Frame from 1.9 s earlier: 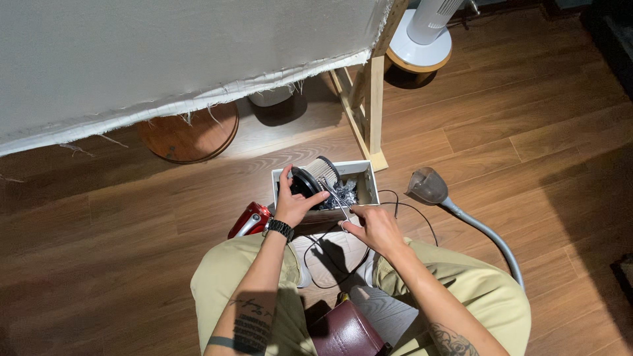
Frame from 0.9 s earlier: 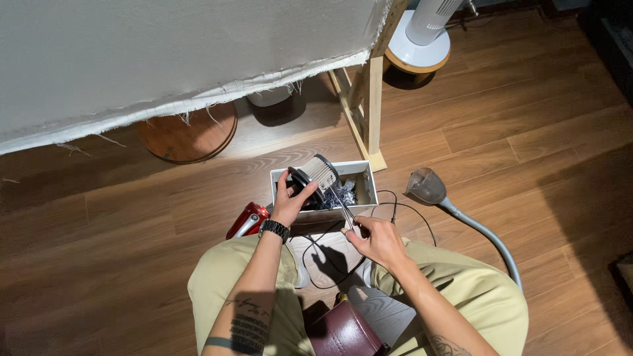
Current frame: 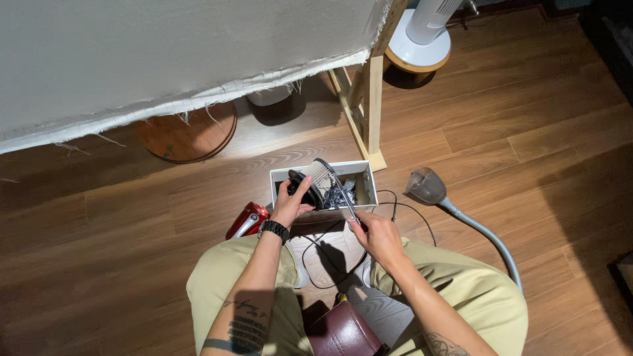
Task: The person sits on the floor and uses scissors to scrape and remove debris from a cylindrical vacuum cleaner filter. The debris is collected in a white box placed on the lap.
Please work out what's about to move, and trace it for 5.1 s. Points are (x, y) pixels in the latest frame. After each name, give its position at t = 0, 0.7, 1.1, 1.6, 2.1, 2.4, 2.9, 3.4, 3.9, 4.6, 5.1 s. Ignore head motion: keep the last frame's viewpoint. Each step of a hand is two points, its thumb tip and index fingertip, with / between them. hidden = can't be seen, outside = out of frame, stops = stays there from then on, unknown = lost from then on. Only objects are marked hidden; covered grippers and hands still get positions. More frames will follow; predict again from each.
metal scissors: (348, 203) (342, 204) (342, 205) (351, 203) (339, 213) (339, 212) (341, 209) stops

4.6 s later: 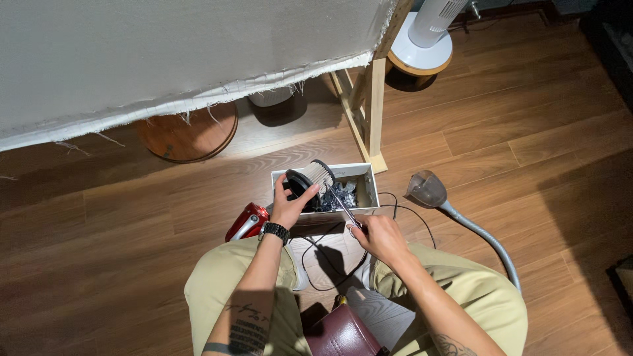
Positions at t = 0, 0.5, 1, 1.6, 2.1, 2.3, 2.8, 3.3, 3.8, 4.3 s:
metal scissors: (345, 209) (343, 209) (348, 210) (341, 208) (357, 208) (360, 217) (350, 217) (357, 205) (370, 187) (357, 190)
left hand: (316, 185)/(283, 177) (316, 186)/(283, 177) (318, 185)/(283, 175) (318, 186)/(285, 177) (315, 184)/(283, 179) (315, 187)/(283, 179) (317, 185)/(284, 179) (302, 174)/(286, 177) (300, 172)/(287, 168) (331, 196)/(296, 173)
right hand: (357, 232)/(356, 224) (353, 230)/(355, 224) (359, 230)/(366, 232) (346, 231)/(351, 227) (359, 231)/(365, 235) (362, 235)/(369, 243) (356, 243)/(361, 242) (354, 231)/(349, 226) (377, 195)/(380, 207) (354, 192)/(352, 188)

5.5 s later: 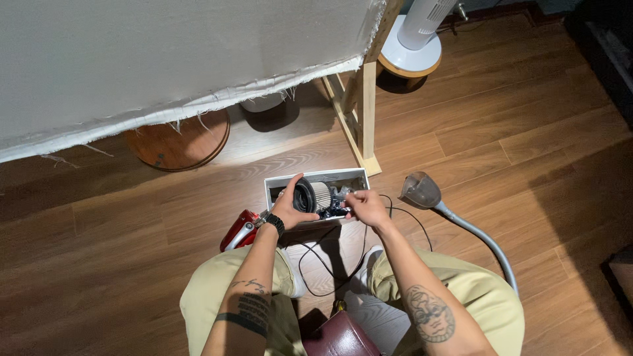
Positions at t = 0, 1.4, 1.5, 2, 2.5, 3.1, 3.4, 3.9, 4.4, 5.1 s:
metal scissors: (346, 197) (348, 196) (344, 194) (372, 181) (357, 185) (349, 190) (344, 196) (348, 192) stops
left hand: (322, 221)/(302, 174) (319, 221)/(299, 177) (317, 219)/(296, 178) (315, 210)/(291, 174) (322, 213)/(293, 165) stops
right hand: (346, 196)/(343, 202) (350, 193)/(347, 197) (341, 195)/(336, 201) (385, 174)/(380, 173) (352, 188)/(352, 184) (345, 195)/(344, 187) (338, 201)/(336, 194) (346, 196)/(344, 191) (348, 193)/(346, 191) (349, 190)/(346, 189)

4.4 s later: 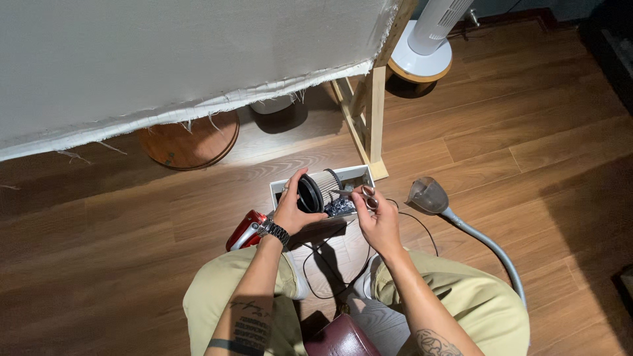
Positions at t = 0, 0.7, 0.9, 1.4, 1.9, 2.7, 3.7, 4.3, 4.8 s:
metal scissors: (356, 193) (356, 192) (356, 194) (360, 196) (361, 198) (358, 195) (381, 187) (411, 190) (391, 189)
left hand: (328, 218)/(306, 168) (328, 218)/(307, 167) (327, 219)/(306, 168) (331, 220)/(305, 167) (333, 220)/(305, 167) (332, 219)/(302, 166) (327, 215)/(296, 167) (329, 214)/(296, 166) (325, 212)/(293, 159)
right hand: (355, 195)/(353, 193) (356, 192)/(354, 191) (355, 193)/(351, 191) (358, 193)/(355, 192) (361, 196)/(358, 195) (356, 192)/(353, 192) (384, 184)/(383, 182) (414, 185)/(414, 182) (394, 186)/(395, 182)

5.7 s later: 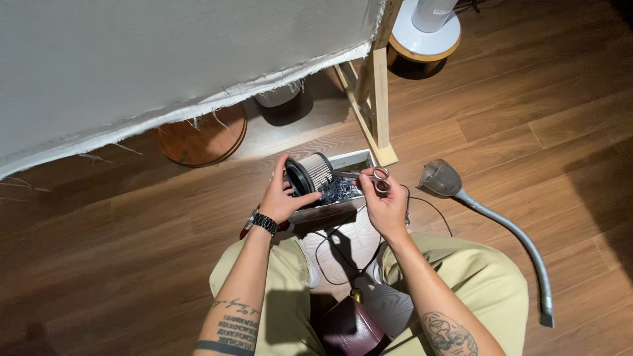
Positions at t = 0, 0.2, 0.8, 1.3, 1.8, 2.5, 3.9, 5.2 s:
metal scissors: (365, 177) (360, 175) (352, 176) (366, 171) (361, 172) (354, 178) stops
right hand: (363, 176)/(362, 172) (358, 174)/(357, 170) (351, 174)/(349, 172) (365, 170)/(363, 170) (360, 173)/(357, 171) (352, 178)/(350, 176) (359, 174)/(356, 173) (355, 181)/(351, 176)

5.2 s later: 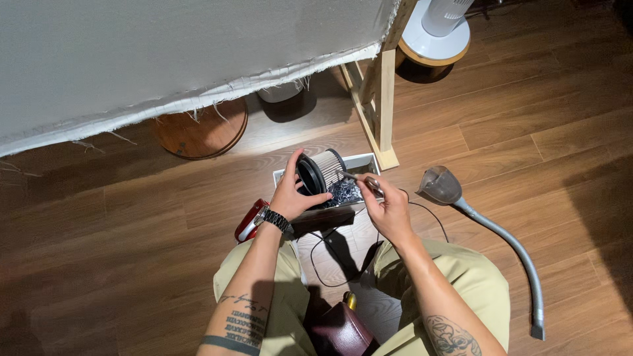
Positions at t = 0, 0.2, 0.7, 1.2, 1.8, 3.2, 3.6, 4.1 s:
right hand: (360, 184)/(357, 180) (362, 182)/(359, 178) (360, 184)/(358, 180) (371, 177)/(368, 174) (356, 184)/(355, 181) (366, 177)/(364, 174) (355, 181)/(353, 180) (353, 188)/(351, 185)

